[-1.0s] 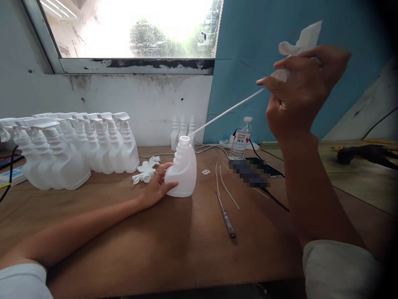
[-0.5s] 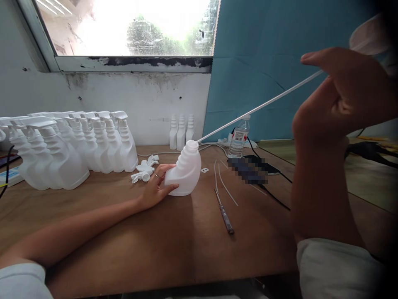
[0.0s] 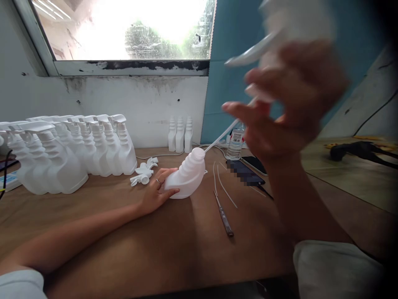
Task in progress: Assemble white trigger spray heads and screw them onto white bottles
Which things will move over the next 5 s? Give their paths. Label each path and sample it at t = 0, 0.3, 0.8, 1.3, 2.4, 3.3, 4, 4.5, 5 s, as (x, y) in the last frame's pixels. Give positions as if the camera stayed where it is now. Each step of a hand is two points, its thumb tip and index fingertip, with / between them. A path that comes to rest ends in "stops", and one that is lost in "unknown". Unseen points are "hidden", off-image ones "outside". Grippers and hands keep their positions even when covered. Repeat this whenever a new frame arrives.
white trigger spray head with tube: (292, 37) (187, 115) (185, 126) (174, 128) (181, 125) (181, 126) stops
left hand: (176, 190)/(176, 170) (176, 186)/(175, 167) (175, 184)/(172, 166) (176, 184)/(173, 167) (182, 116)/(185, 117) (181, 118)/(185, 121) (181, 120)/(179, 126) (181, 121)/(178, 129) (181, 122)/(178, 130)
right hand: (222, 125)/(216, 118) (186, 145)/(174, 150) (204, 124)/(201, 101) (183, 137)/(174, 139) (187, 136)/(174, 136) (184, 140)/(178, 139) (181, 141)/(179, 139) stops

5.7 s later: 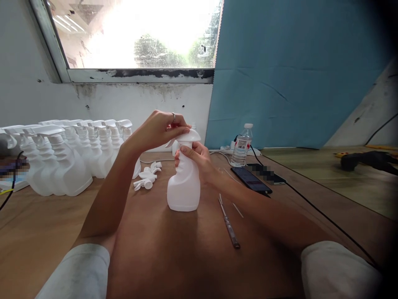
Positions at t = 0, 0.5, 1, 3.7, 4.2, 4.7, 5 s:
white plastic bottle: (184, 183) (184, 183) (184, 184) hidden (84, 170) stops
white trigger spray head with tube: (187, 136) (186, 135) (187, 136) hidden hidden (62, 132) (62, 132)
white trigger spray head: (144, 184) (144, 184) (144, 184) (144, 184) (144, 184) (148, 182) (170, 192)
right hand: (182, 147)/(185, 148) (183, 150)/(175, 147) (179, 156)/(173, 153) unknown

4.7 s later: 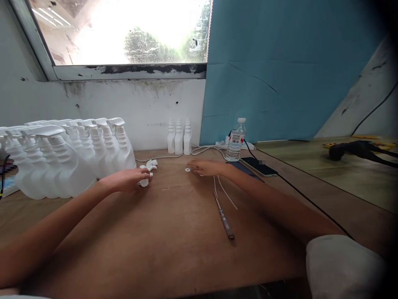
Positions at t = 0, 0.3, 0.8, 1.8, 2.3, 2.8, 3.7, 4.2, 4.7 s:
white trigger spray head: (144, 180) (165, 189) (169, 191) stops
small white ring gasket: (188, 169) hidden hidden hidden hidden (202, 161) (221, 160) hidden hidden
left hand: (142, 186)/(152, 184) (166, 195)/(172, 188) (171, 187)/(172, 183) (171, 189)/(174, 185) stops
right hand: (196, 173)/(187, 168) (190, 176)/(184, 177) (183, 180)/(180, 181) (183, 180)/(180, 181) (183, 180)/(180, 181) (202, 158)/(203, 161) (221, 160)/(224, 161) (181, 185)/(183, 186) (181, 185)/(183, 185)

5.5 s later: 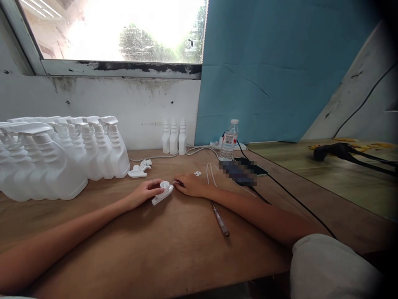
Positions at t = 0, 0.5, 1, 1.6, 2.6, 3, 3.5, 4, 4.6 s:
right hand: (175, 184)/(177, 185) (175, 184)/(177, 185) (175, 184)/(177, 185) (175, 184)/(175, 185) (174, 186)/(164, 185) (169, 191)/(166, 189) (169, 191)/(167, 189) (168, 192)/(163, 186) (215, 182)/(211, 183)

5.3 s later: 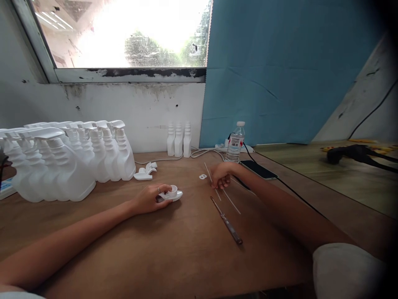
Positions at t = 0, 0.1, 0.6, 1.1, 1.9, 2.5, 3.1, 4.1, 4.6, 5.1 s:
white trigger spray head: (172, 194) (172, 194) (173, 194) (173, 196) (173, 195) (172, 197) (185, 186) (267, 143) (283, 119) (296, 99)
thin white dip tube: (213, 182) (212, 180) (194, 161) (179, 153) (176, 158) (171, 162) (186, 141) (228, 107) (249, 122) (265, 134)
white plastic bottle: (170, 140) (170, 140) (170, 140) (170, 140) (170, 140) (170, 140) (170, 140) (168, 135) (171, 173) (172, 170)
left hand: (170, 201)/(171, 192) (170, 201)/(171, 192) (170, 202)/(171, 192) (170, 203)/(173, 193) (170, 203)/(173, 192) (170, 204)/(173, 193) (187, 190)/(183, 175) (167, 145)/(163, 136) (167, 184)/(163, 170) (170, 184)/(167, 174)
right hand: (212, 191)/(218, 188) (213, 191)/(218, 188) (193, 165)/(196, 165) (174, 180)/(177, 178) (176, 185)/(177, 187) (176, 185)/(179, 191) (190, 197)/(177, 182) (243, 150)/(248, 137) unknown

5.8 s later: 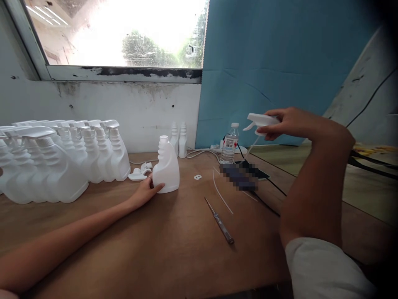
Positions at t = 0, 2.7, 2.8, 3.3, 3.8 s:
white trigger spray head: (261, 123) hidden (223, 111) (169, 133) (170, 132)
thin white dip tube: (251, 147) hidden (201, 143) hidden hidden
white plastic bottle: (166, 169) (175, 176) (175, 176) (173, 176) (170, 178)
left hand: (164, 182)/(161, 175) (165, 186)/(164, 179) (167, 190)/(166, 183) (169, 192)/(169, 183) (169, 129)/(164, 128)

